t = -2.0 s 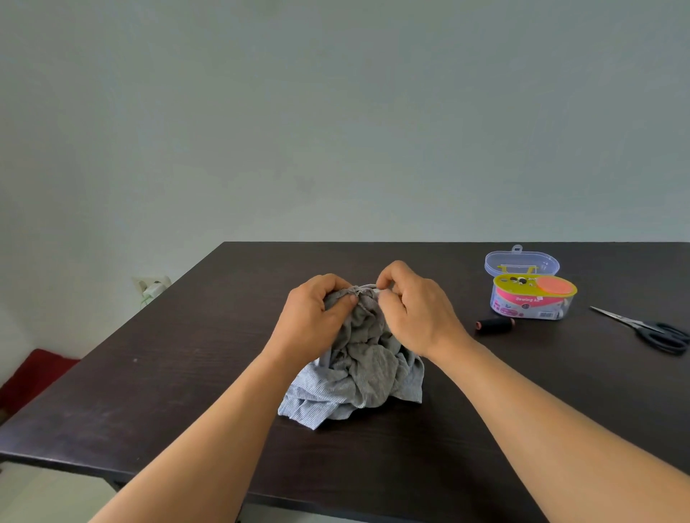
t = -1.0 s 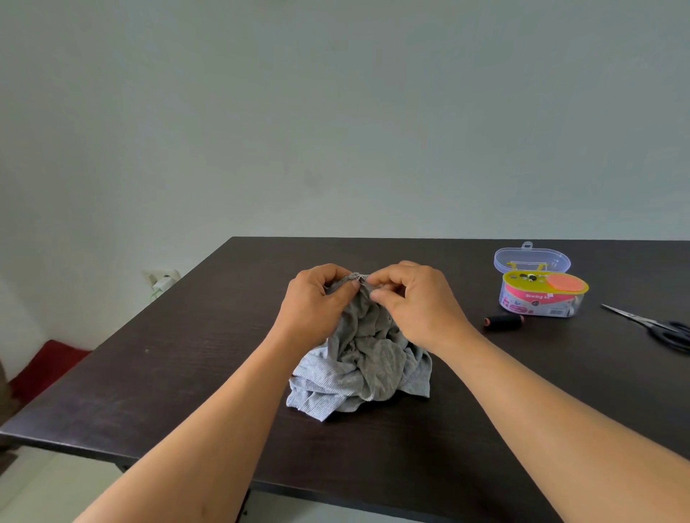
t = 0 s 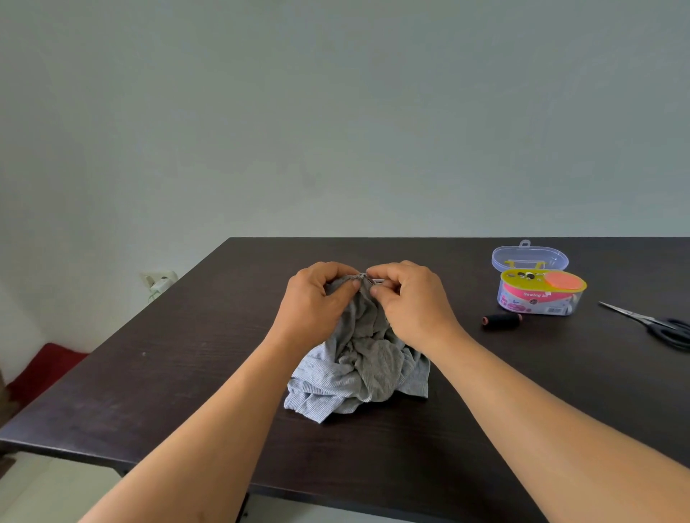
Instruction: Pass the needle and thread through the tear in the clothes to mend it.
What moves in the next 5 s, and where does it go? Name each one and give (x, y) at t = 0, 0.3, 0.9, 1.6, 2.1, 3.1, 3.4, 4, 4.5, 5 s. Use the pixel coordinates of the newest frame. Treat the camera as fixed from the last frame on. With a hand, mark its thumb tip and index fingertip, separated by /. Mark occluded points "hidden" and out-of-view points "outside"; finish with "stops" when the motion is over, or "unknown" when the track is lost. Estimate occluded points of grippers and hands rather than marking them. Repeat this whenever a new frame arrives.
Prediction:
sewing needle with black thread: (372, 279) (368, 277) (364, 280) (359, 269) (358, 275) (361, 281) (362, 280) (358, 275) (369, 249) (392, 232)
left hand: (355, 280)/(362, 278) (351, 280)/(355, 276) (353, 287)/(361, 280) (350, 273)/(356, 270) (346, 275)/(353, 275) (357, 281)/(362, 285) (355, 282)/(361, 286) (357, 277)/(360, 285) (354, 291)/(355, 296) (350, 286)/(353, 288)
right hand: (375, 281)/(367, 268) (372, 282)/(366, 263) (368, 279)/(361, 262) (367, 270)/(359, 254) (372, 275)/(361, 272) (365, 285)/(360, 280) (369, 285)/(358, 279) (363, 278)/(353, 262) (374, 243)/(365, 246) (397, 211)/(386, 209)

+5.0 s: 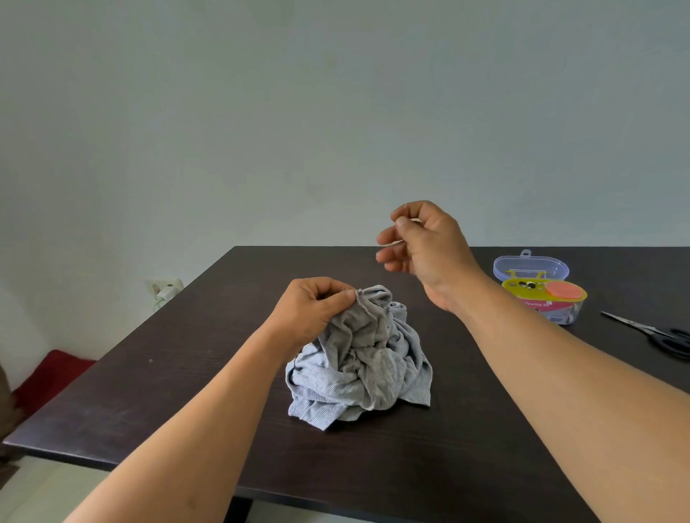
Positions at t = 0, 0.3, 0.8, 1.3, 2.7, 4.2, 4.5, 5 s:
sewing needle with black thread: (395, 243) (379, 290) (379, 215) (353, 289) (349, 258) (342, 290) (364, 260) (342, 287)
left hand: (353, 294)/(356, 297) (350, 292)/(354, 296) (350, 296)/(353, 297) (348, 294)/(352, 296) (350, 285)/(350, 287) (346, 303)/(348, 302) (329, 309)/(330, 306) (336, 295)/(340, 294)
right hand: (400, 222)/(388, 221) (380, 300)/(373, 297) (384, 190)/(380, 187) (358, 291)/(344, 290) (347, 234)/(349, 241) (343, 280)/(343, 290) (349, 246)/(349, 255) (352, 283)/(322, 259)

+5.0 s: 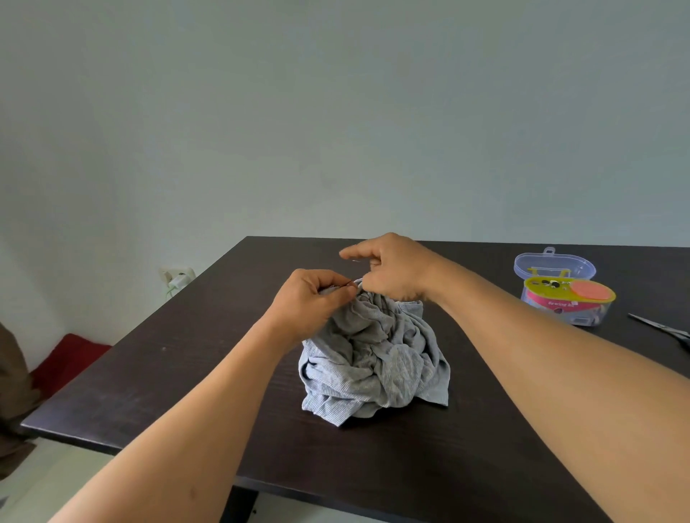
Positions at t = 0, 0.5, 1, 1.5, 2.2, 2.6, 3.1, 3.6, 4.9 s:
sewing needle with black thread: (359, 280) (376, 267) (396, 231) (362, 285) (368, 269) (354, 284) (354, 286) (356, 284) (357, 279)
left hand: (352, 289)/(357, 287) (351, 290)/(355, 288) (356, 292)/(359, 288) (356, 294)/(354, 275) (342, 282)/(347, 286) (342, 283)/(342, 286) (343, 286)/(345, 287) (346, 286)/(344, 290) (346, 281)/(349, 282)
right hand: (370, 277)/(339, 251) (362, 248)/(360, 255) (412, 220)/(401, 233) (364, 293)/(360, 293) (375, 264)/(362, 264) (364, 285)/(349, 277) (364, 291)/(345, 279) (369, 282)/(350, 283) (372, 277)/(356, 273)

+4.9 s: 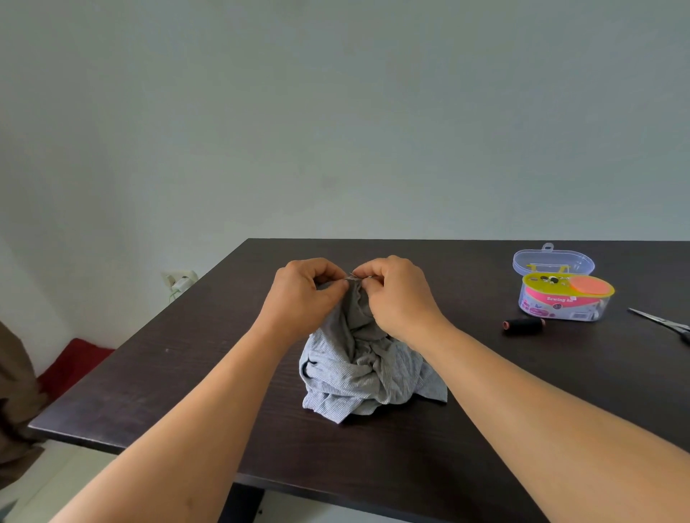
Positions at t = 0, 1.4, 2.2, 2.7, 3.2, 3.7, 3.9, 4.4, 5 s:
sewing needle with black thread: (355, 278) (362, 284) (363, 283) (358, 273) (351, 259) (371, 252) (362, 261) (356, 281) (381, 216)
left hand: (344, 280)/(347, 281) (353, 286)/(357, 291) (356, 289)/(358, 293) (350, 282)/(353, 288) (344, 285)/(347, 290) (346, 284)/(344, 292) (344, 283)/(344, 292) (338, 281)/(338, 291) (337, 287)/(339, 295)
right hand: (370, 276)/(354, 272) (367, 284)/(358, 284) (368, 289)/(365, 271) (361, 274)/(353, 269) (355, 246)/(352, 249) (364, 240)/(365, 243) (370, 250)/(357, 254) (362, 269)/(362, 259) (391, 196)/(393, 199)

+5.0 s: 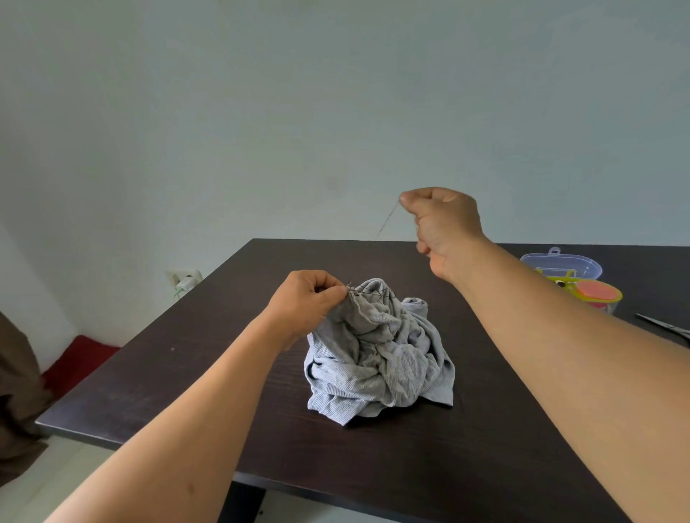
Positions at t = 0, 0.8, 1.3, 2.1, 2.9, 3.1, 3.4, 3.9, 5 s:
sewing needle with black thread: (388, 218) (359, 274) (361, 263) (378, 256) (367, 280) (357, 287) (374, 263) (396, 235) (379, 262)
left hand: (343, 289)/(345, 297) (356, 290)/(356, 299) (356, 286)/(354, 294) (360, 285)/(359, 290) (355, 292)/(356, 297) (356, 295)/(357, 300) (358, 296)/(357, 303) (355, 296)/(354, 302) (350, 283)/(355, 289)
right hand: (398, 199)/(401, 202) (358, 261)/(359, 267) (360, 252)/(366, 260) (366, 234)/(365, 243) (374, 277)/(358, 275) (356, 284)/(357, 288) (361, 243)/(361, 252) (406, 222)/(400, 231) (390, 258)/(371, 257)

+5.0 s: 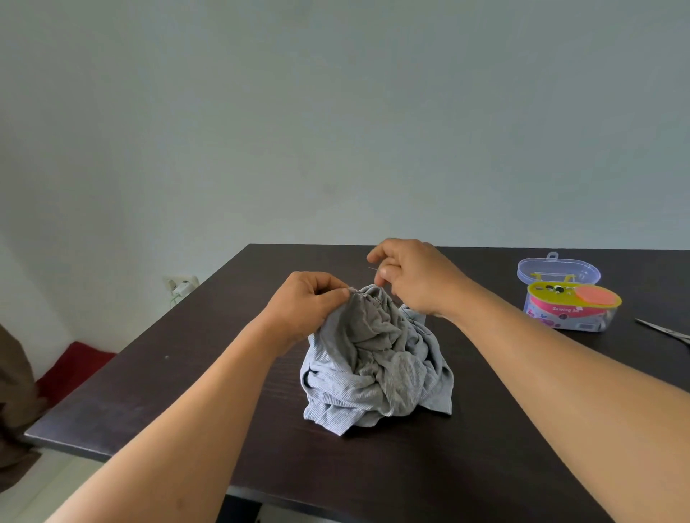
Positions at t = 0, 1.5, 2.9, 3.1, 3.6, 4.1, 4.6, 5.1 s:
sewing needle with black thread: (376, 269) (347, 290) (351, 286) (351, 287) (355, 295) (356, 292) (353, 286) (348, 280)
left hand: (346, 290)/(352, 296) (342, 294)/(341, 298) (334, 285)/(340, 290) (337, 287)/(345, 291) (340, 295)/(345, 301) (349, 292)/(354, 300) (340, 284)/(349, 293) (334, 277)/(341, 288)
right hand: (387, 264)/(368, 263) (352, 290)/(349, 300) (359, 283)/(349, 289) (362, 284)/(351, 290) (365, 290)/(354, 297) (362, 293)/(355, 295) (359, 292)/(349, 284) (353, 293)/(348, 280)

